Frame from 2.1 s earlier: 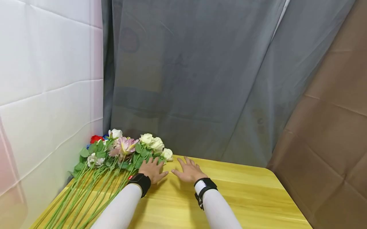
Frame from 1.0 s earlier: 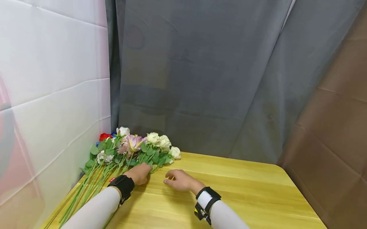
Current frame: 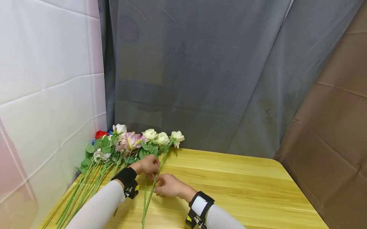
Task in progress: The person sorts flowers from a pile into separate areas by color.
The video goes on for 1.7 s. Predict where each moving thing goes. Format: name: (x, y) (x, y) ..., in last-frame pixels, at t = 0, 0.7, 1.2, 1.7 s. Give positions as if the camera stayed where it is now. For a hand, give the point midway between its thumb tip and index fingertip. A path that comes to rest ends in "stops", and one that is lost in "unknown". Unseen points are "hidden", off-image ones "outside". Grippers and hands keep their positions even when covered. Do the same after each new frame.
small cream rose: (163, 160) (167, 152) (180, 146) (201, 144)
left hand: (162, 170) (169, 163) (183, 161) (178, 166)
right hand: (158, 187) (166, 184) (184, 181) (206, 178)

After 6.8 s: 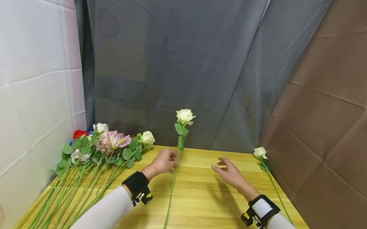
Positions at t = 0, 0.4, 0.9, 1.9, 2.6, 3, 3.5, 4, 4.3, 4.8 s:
wide cream rose: (179, 152) (189, 152) (199, 152) (218, 149) (249, 151) (261, 153) (274, 158) (285, 162) (285, 163) (286, 166)
left hand: (182, 163) (192, 164) (202, 166) (173, 168) (128, 167) (118, 172) (114, 174) (113, 175) (114, 175) (113, 171)
right hand: (220, 163) (203, 170) (197, 180) (216, 177) (248, 176) (262, 177) (277, 181) (289, 186) (295, 189) (298, 192)

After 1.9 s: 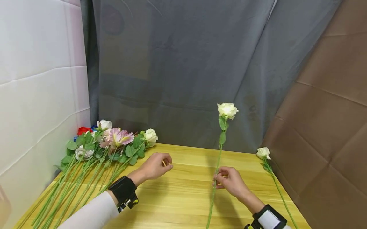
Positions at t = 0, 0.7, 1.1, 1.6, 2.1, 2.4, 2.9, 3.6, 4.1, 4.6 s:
wide cream rose: (221, 149) (253, 151) (265, 153) (278, 159) (289, 163) (289, 164) (290, 167) (285, 171) (280, 174) (279, 172)
leafy cream rose: (132, 157) (132, 157) (132, 157) (129, 159) (130, 159) (130, 159) (128, 155) (134, 147) (141, 148) (144, 146)
left hand: (176, 166) (131, 165) (121, 169) (117, 171) (116, 173) (117, 172) (116, 168) (130, 161) (139, 162) (143, 162)
right hand: (218, 177) (251, 176) (265, 177) (281, 182) (293, 188) (299, 191) (302, 194) (297, 195) (295, 200) (288, 188)

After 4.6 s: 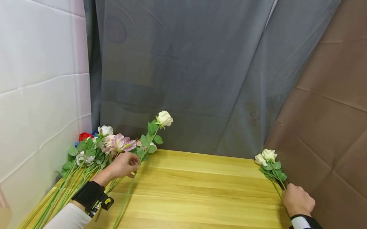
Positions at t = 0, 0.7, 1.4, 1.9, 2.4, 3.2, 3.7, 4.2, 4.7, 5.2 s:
leafy cream rose: (146, 151) (153, 149) (168, 146) (181, 146) (188, 145) (199, 147) (217, 146) (235, 145) (248, 148) (259, 151)
cream rose with leaves: (149, 151) (149, 151) (149, 151) (149, 151) (149, 151) (149, 151) (149, 151) (149, 151) (132, 163) (133, 160)
left hand: (144, 168) (153, 164) (168, 160) (182, 162) (190, 160) (173, 168) (148, 170) (126, 179) (120, 179) (118, 175)
right hand: (290, 195) (231, 173) (201, 178) (187, 180) (182, 183) (194, 183) (212, 182) (232, 182) (249, 186) (262, 184)

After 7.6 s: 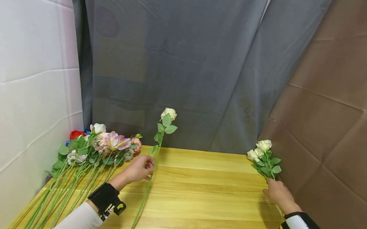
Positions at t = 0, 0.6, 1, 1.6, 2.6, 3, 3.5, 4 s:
cream rose with leaves: (159, 148) (173, 147) (182, 145) (190, 145) (202, 144) (213, 142) (231, 143) (247, 151)
left hand: (158, 169) (174, 166) (184, 166) (192, 165) (155, 164) (117, 167) (99, 175) (97, 181)
right hand: (266, 187) (218, 173) (198, 178) (187, 183) (200, 182) (212, 180) (230, 181) (247, 184)

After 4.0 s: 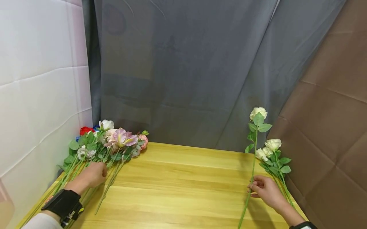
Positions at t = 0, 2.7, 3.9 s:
cream rose with leaves: (255, 151) (273, 176) (262, 179)
pink and purple flower: (122, 139) (171, 127) (204, 131)
left hand: (105, 176) (163, 171) (194, 176)
right hand: (254, 184) (290, 207) (206, 167)

